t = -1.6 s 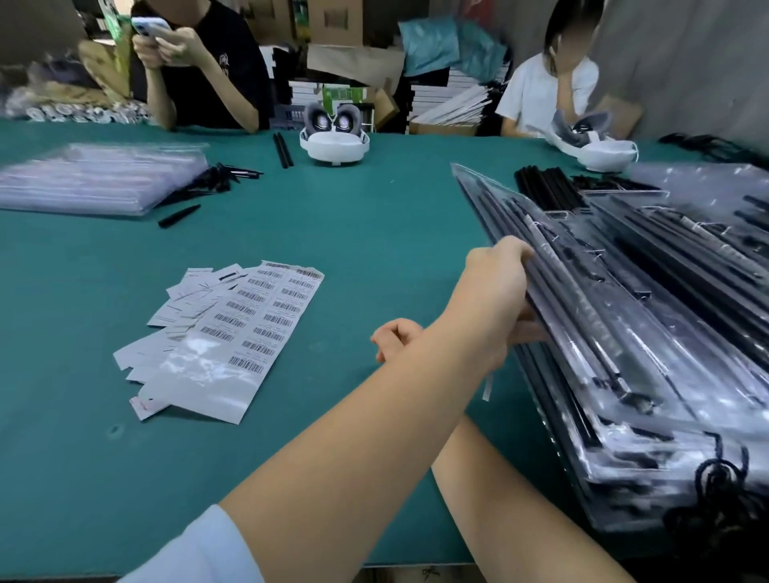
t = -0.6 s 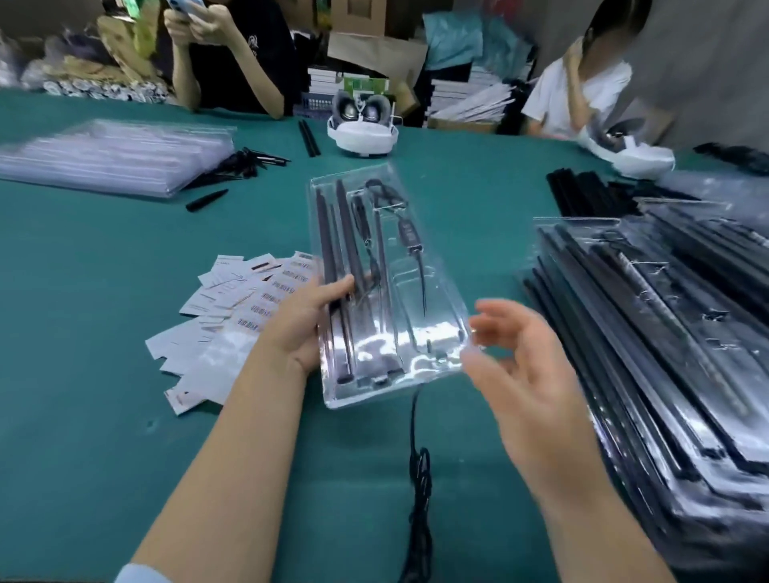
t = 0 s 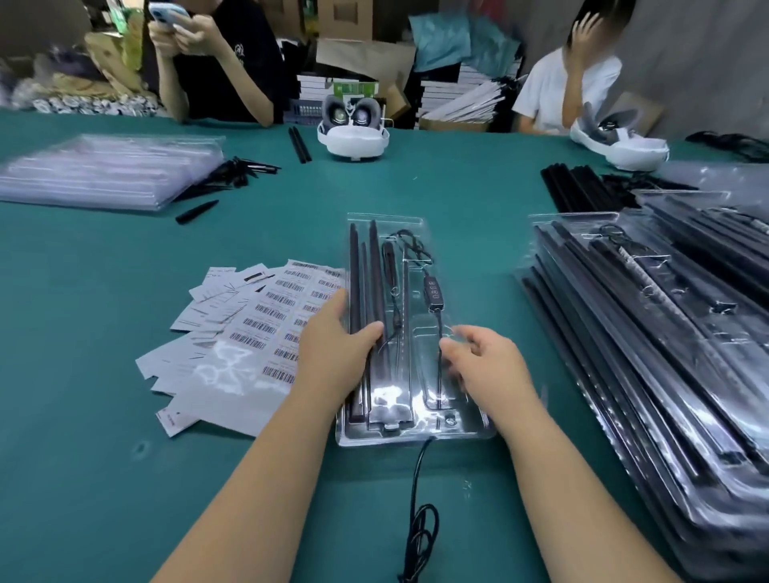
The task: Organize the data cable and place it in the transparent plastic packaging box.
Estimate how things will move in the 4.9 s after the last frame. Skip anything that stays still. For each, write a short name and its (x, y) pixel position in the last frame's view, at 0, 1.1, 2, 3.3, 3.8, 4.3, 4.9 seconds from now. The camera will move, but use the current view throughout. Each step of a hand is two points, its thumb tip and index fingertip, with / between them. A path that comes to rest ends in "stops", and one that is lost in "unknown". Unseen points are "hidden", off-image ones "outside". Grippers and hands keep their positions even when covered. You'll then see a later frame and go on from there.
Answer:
transparent plastic packaging box with black rods: (402, 325) (407, 309) stops
black bundled data cable: (421, 541) (474, 433) (393, 352) (458, 307) (467, 321) (453, 317) (467, 338)
left hand: (377, 322)/(346, 280) (500, 410)/(523, 457) (402, 358)/(419, 347) (383, 275)/(385, 310) (412, 294)/(442, 309) (478, 355)/(460, 369) (462, 352)/(439, 368)
right hand: (443, 337)/(449, 322) (465, 319)/(452, 337) (453, 348)/(460, 345) (485, 308)/(450, 319) (463, 316)/(449, 307) (457, 330)/(446, 310) (503, 294)/(488, 313)

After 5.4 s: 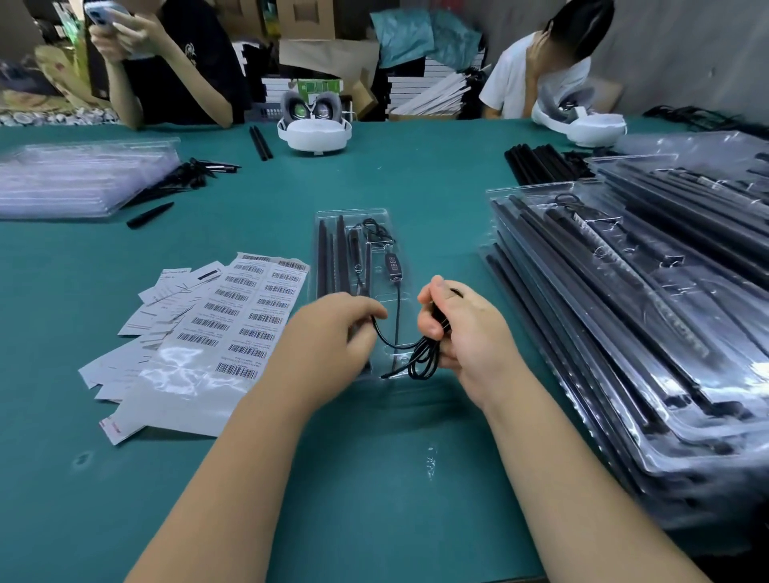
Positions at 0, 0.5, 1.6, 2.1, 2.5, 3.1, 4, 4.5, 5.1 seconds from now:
transparent plastic packaging box with black rods: (361, 286) (361, 286) (361, 286) (361, 286) (361, 286) (361, 286) (361, 286) (361, 286) (345, 290)
black bundled data cable: (430, 343) (422, 330) (400, 305) (338, 316) (358, 317) (352, 357) (435, 337) (451, 380) (458, 375)
left hand: (371, 320)/(391, 309) (404, 325)/(445, 298) (417, 320)/(423, 311) (349, 255)/(370, 317) (401, 307)/(366, 352) (337, 366)/(334, 356) (381, 395)/(384, 317) (363, 382)/(356, 377) (352, 367)/(338, 373)
right hand: (433, 277)/(420, 303) (430, 271)/(422, 301) (377, 306)/(386, 269) (372, 368)/(363, 373) (409, 334)/(398, 313) (418, 332)/(421, 346) (431, 315)/(447, 332) (432, 356)/(451, 358) (460, 344)/(489, 341)

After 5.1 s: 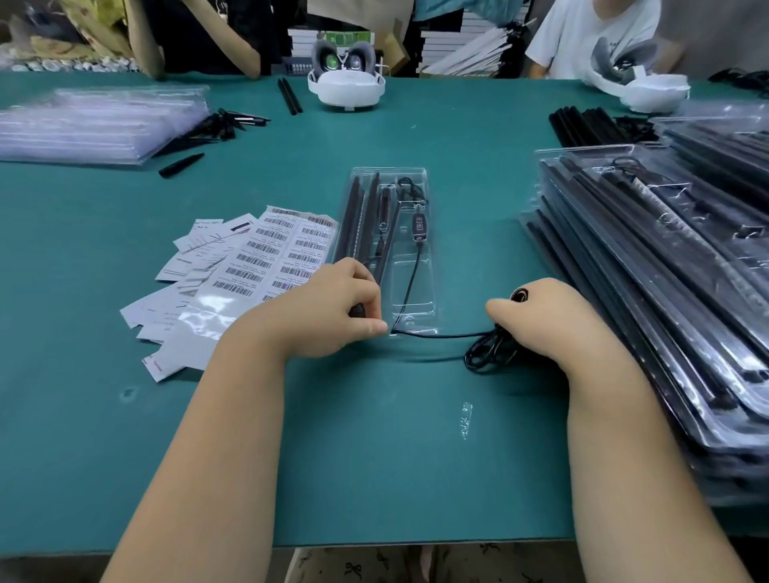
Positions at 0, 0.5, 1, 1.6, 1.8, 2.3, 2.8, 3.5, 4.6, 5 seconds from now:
black bundled data cable: (495, 343) (498, 358) (501, 352) (496, 351) (497, 348) (490, 354) (496, 353) (498, 350) (493, 343) (512, 369)
left hand: (387, 327)/(374, 331) (411, 320)/(397, 321) (442, 317)/(444, 309) (446, 307)/(443, 308) (435, 297)/(433, 300) (434, 298)/(427, 296) (452, 313)/(430, 314) (441, 296)/(425, 292) (428, 286)/(422, 296) (432, 289)/(425, 297)
right hand: (499, 312)/(533, 310) (468, 326)/(452, 306) (448, 325)/(454, 289) (445, 322)/(452, 289) (442, 325)/(452, 290) (435, 323)/(464, 306) (444, 327)/(460, 314) (447, 327)/(454, 329) (423, 313)/(458, 325) (440, 348)/(462, 349)

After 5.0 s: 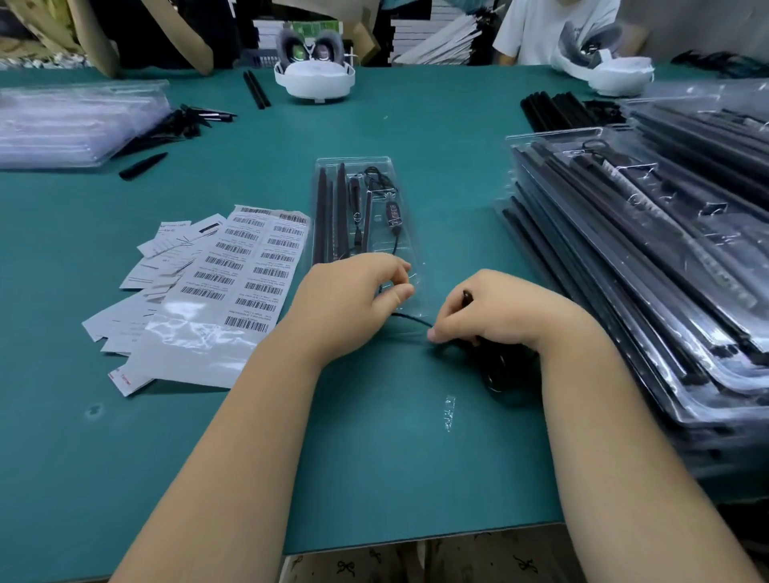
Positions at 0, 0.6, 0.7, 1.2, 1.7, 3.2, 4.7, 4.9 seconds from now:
transparent plastic packaging box with black rods: (361, 238) (352, 244) (349, 249) (338, 257) stops
black bundled data cable: (493, 357) (485, 300) (475, 301) (459, 306) (489, 286) (467, 312) (453, 311) (448, 313)
left hand: (409, 281)/(402, 290) (406, 317)/(386, 323) (417, 331)/(382, 334) (419, 261)/(425, 290) (440, 262)/(453, 306) (470, 323)/(454, 337) (446, 309)/(445, 275) (450, 320)/(429, 308)
right hand: (420, 341)/(443, 340) (475, 249)/(483, 267) (460, 247)/(466, 265) (446, 233)/(455, 267) (500, 208)/(501, 239) (467, 213)/(470, 239) (447, 287)/(460, 324) (440, 284)/(453, 317)

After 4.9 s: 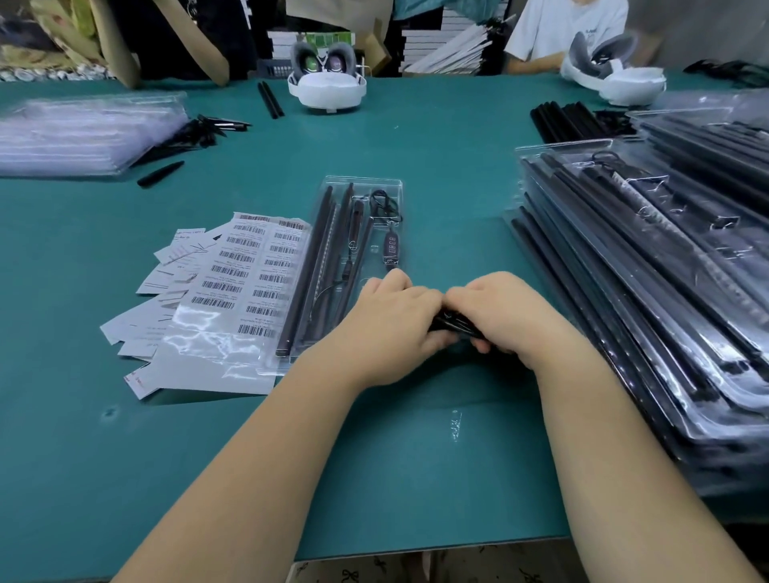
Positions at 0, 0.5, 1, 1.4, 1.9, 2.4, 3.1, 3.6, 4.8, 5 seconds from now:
black bundled data cable: (457, 322) (450, 276) (438, 291) (417, 284) (439, 283) (415, 300) (427, 295) (407, 300) (396, 310) (394, 314)
left hand: (459, 329)/(437, 316) (452, 299)/(434, 302) (410, 377)/(384, 285) (390, 318)/(390, 274) (386, 307)/(389, 297) (381, 302)/(388, 288) (409, 325)/(405, 303) (407, 322)/(373, 268) (418, 359)/(407, 284) (422, 362)/(407, 287)
right hand: (448, 293)/(461, 326) (416, 251)/(448, 290) (432, 249)/(434, 284) (417, 241)/(411, 275) (443, 259)/(444, 277) (404, 270)/(418, 299) (402, 289)/(437, 294) (374, 291)/(399, 286) (425, 302)/(406, 282) (407, 312)/(411, 286)

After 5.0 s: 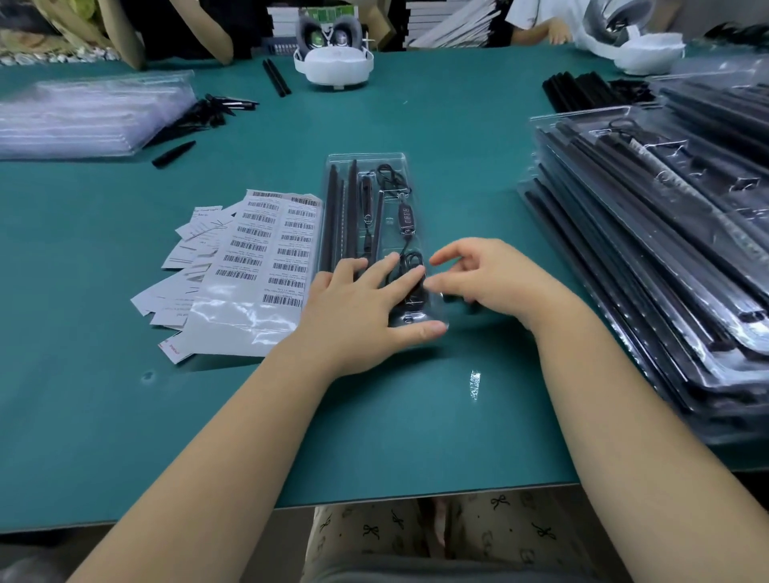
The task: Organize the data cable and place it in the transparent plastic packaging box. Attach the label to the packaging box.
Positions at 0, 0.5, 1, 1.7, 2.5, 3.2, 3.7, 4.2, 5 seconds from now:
small white label card: hidden hidden hidden (233, 167) (453, 257) (450, 273) (460, 298) (478, 294) (451, 293)
left hand: (441, 327)/(423, 258) (425, 303)/(407, 254) (190, 200)/(188, 225) (183, 168)/(196, 176) (453, 340)/(423, 248) (429, 283)/(419, 267) (409, 274)/(397, 296) (411, 275)/(398, 298) (406, 269)/(391, 290)
right hand: (424, 282)/(427, 258) (421, 303)/(419, 261) (421, 304)/(419, 262) (417, 311)/(415, 270) (436, 274)/(437, 246) (461, 269)/(455, 279) (459, 290)/(452, 289) (478, 292)/(460, 298) (454, 282)/(438, 284)

